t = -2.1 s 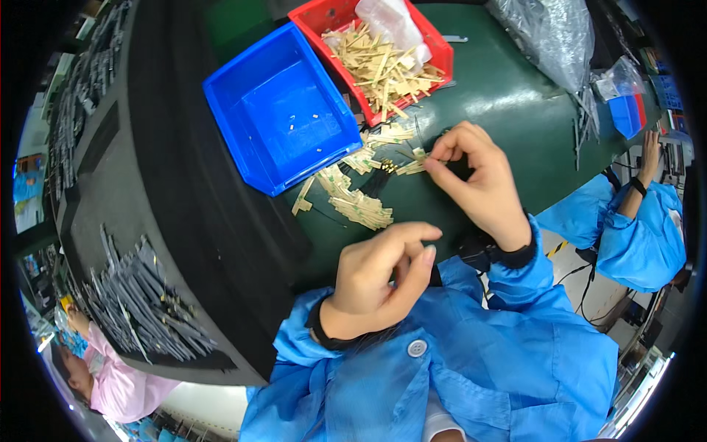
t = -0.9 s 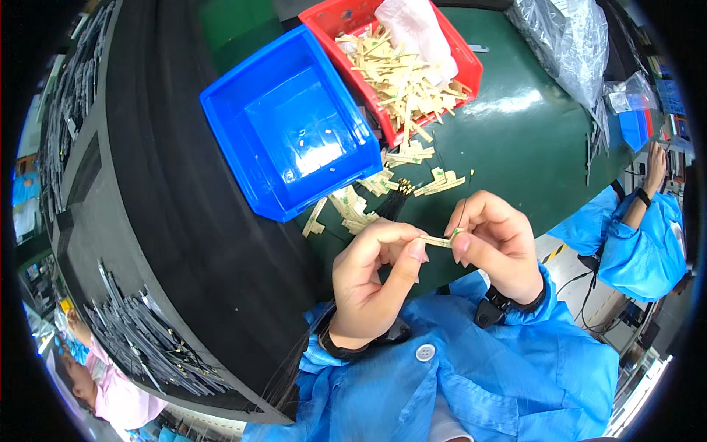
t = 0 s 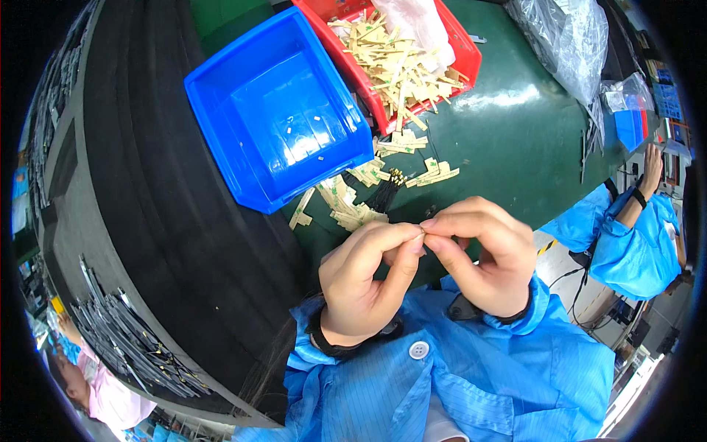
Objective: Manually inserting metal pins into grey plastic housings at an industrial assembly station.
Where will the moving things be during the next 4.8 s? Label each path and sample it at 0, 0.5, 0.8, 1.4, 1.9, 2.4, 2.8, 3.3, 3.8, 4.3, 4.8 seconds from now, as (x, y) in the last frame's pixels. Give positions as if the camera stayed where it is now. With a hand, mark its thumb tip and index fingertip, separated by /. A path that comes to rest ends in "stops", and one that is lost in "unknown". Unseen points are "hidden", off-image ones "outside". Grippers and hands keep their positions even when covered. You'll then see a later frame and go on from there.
black flexible antenna strip with thin wire: hidden hidden hidden hidden (415, 236) (462, 218) (463, 255) (437, 217) (422, 224) (401, 216) (410, 220)
tan adhesive backing paper strip: hidden hidden hidden hidden (414, 244) (460, 229) (460, 262) (444, 218) (429, 224) (408, 214) (411, 214)
left hand: (414, 240)/(413, 226) (422, 246)/(424, 230) (421, 248)/(421, 236) (415, 245)/(420, 234) (385, 261)/(384, 252) (389, 226)/(414, 236) (401, 260)/(417, 251) (419, 254)/(428, 240) (425, 260)/(427, 255) (417, 241)/(421, 239) (416, 248)/(416, 248)
right hand: (434, 236)/(436, 223) (440, 245)/(437, 231) (443, 244)/(437, 234) (439, 246)/(439, 235) (411, 17)/(429, 16) (426, 290)/(445, 224) (437, 274)/(448, 257) (452, 236)/(447, 237) (440, 240)/(441, 236) (441, 249)/(447, 235) (444, 245)/(444, 246)

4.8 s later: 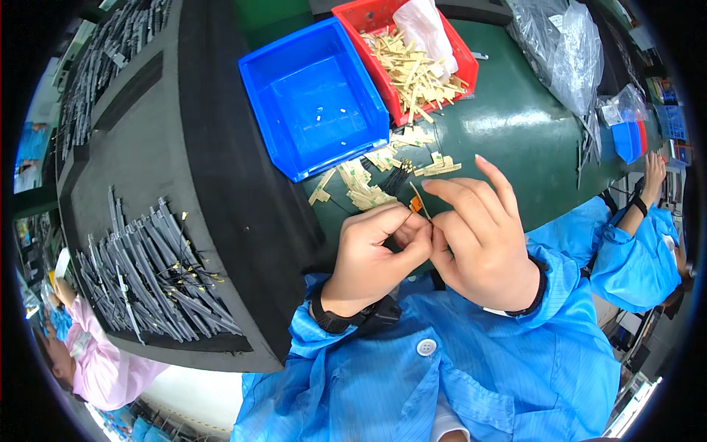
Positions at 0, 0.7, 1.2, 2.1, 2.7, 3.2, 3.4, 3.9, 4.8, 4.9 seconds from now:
black flexible antenna strip with thin wire: (418, 203) (415, 199) (425, 209) (446, 222) (445, 215) (444, 207) (458, 213) (529, 47) (519, 92) (534, 92)
long grey plastic housing: (479, 55) (479, 55) (479, 55) (479, 55) (479, 55) (479, 55) (479, 55) (479, 55) (488, 131) (489, 130)
left hand: (422, 231)/(422, 232) (412, 213)/(425, 222) (425, 234)/(433, 235) (426, 236)/(429, 207) (429, 231)/(432, 220) (424, 227)/(424, 215) (431, 239)/(434, 218) (436, 229)/(447, 220) (443, 247)/(454, 241) (454, 251)/(462, 244)
right hand: (447, 227)/(447, 223) (459, 160)/(452, 135) (448, 198)/(460, 171) (461, 229)/(467, 229) (465, 211)/(466, 177) (447, 229)/(440, 198) (455, 221)/(453, 209) (507, 95)/(528, 50) (500, 155)/(526, 100) (502, 151)/(535, 102)

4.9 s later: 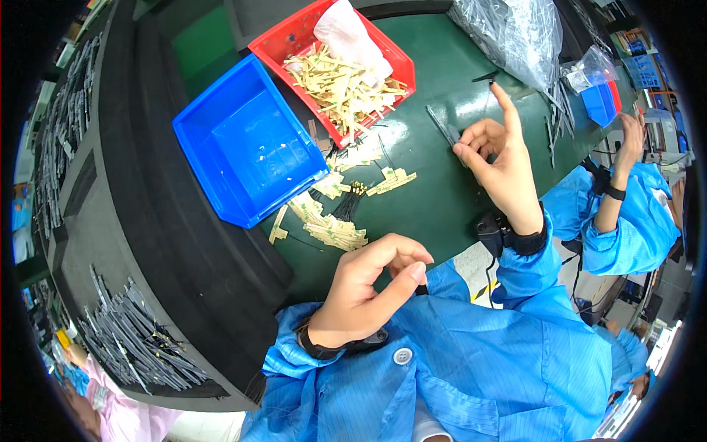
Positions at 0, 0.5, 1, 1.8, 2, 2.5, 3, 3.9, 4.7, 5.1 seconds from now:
black flexible antenna strip with thin wire: (486, 77) (484, 212) (442, 102) (436, 236) (408, 249) (393, 247) stops
long grey plastic housing: (455, 137) (383, 225) (396, 245) (371, 234) (379, 236) (383, 232) (386, 233) hidden (383, 231) (384, 231)
left hand: (417, 268)/(425, 258) (379, 243)/(403, 236) (405, 262)/(405, 240) (367, 254)/(370, 240) (372, 258)/(371, 243) (382, 258)/(375, 241) (380, 256)/(374, 240) unknown
right hand: (461, 147)/(489, 88) (407, 267)/(478, 175) (410, 214)/(452, 114) (438, 234)/(447, 226) (411, 253)/(422, 244) (399, 248)/(417, 247) stops

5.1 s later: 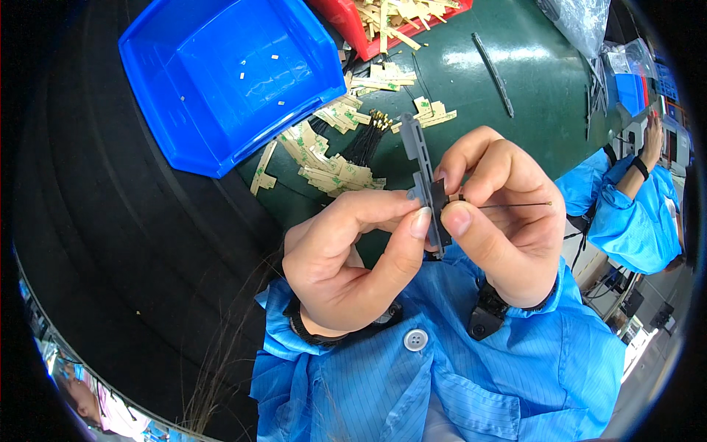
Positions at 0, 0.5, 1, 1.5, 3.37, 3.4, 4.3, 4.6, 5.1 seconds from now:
black flexible antenna strip with thin wire: (440, 210) (439, 211) (441, 212) (441, 212) (452, 217) (452, 217) (423, 185) (421, 186) (428, 189)
long grey plastic housing: (423, 186) (424, 185) (425, 185) (424, 186) (444, 193) (444, 193) (405, 164) (401, 162) (407, 164)
left hand: (419, 218)/(413, 200) (418, 217)/(413, 200) (419, 219)/(415, 197) (417, 219)/(413, 198) (432, 224)/(428, 203) (432, 224)/(428, 203) (400, 204)/(399, 182) stops
right hand: (451, 217)/(472, 212) (448, 217)/(471, 214) (450, 211)/(468, 209) (450, 208)/(466, 211) (463, 197)/(464, 192) (464, 196)/(465, 192) (443, 229)/(449, 221) (443, 226)/(447, 225) (452, 234)/(456, 228)

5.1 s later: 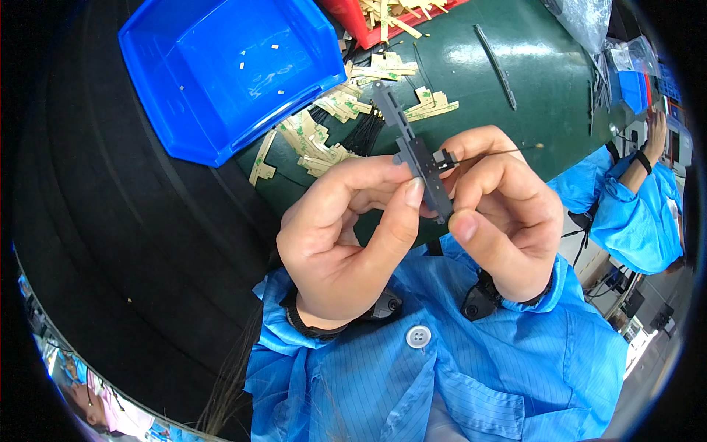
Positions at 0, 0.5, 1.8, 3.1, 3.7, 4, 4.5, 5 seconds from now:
black flexible antenna strip with thin wire: (432, 177) (427, 177) (429, 175) (458, 210) (461, 210) (455, 206) (455, 225) (449, 238)
long grey plastic housing: (410, 151) (407, 153) (409, 151) (449, 182) (453, 185) (447, 187) (443, 204) (440, 221)
right hand: (457, 224)/(460, 218) (448, 222)/(453, 217) (451, 215)/(459, 208) (467, 193)/(472, 178) (469, 184)/(470, 178) (470, 144)/(454, 156) (479, 207)/(477, 206) (463, 280)/(480, 240)

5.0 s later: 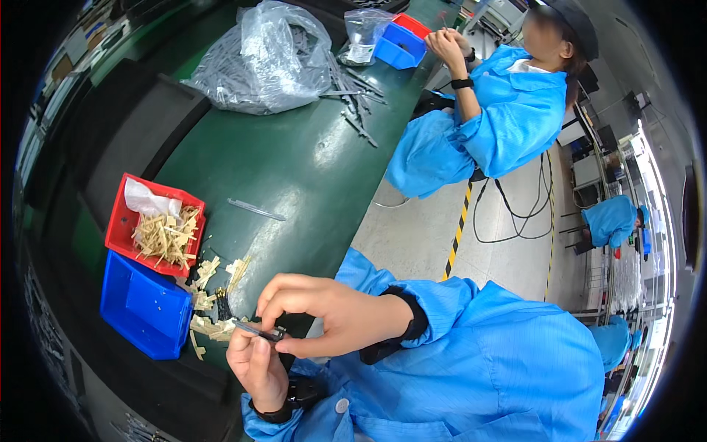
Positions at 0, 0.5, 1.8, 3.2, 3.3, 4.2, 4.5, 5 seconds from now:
black flexible antenna strip with thin wire: (273, 334) (235, 335) (269, 350) (275, 339) (276, 339) (253, 332) (252, 326) (250, 316)
long grey plastic housing: (260, 330) (235, 337) (268, 344) (272, 346) (278, 340) (256, 331) (253, 326) (246, 311)
left hand: (250, 338)/(262, 331) (219, 344)/(223, 329) (253, 346)/(271, 349) (261, 346)/(273, 330) (270, 340)/(283, 322) (247, 334)/(265, 332) (254, 334)/(260, 320) (247, 328)/(255, 309)
right hand: (287, 349)/(273, 327) (270, 342)/(254, 315) (277, 323)/(267, 320) (254, 316)/(265, 324) (254, 299)/(266, 322) (240, 309)/(242, 315) (243, 303)/(234, 312) (253, 317)/(242, 311)

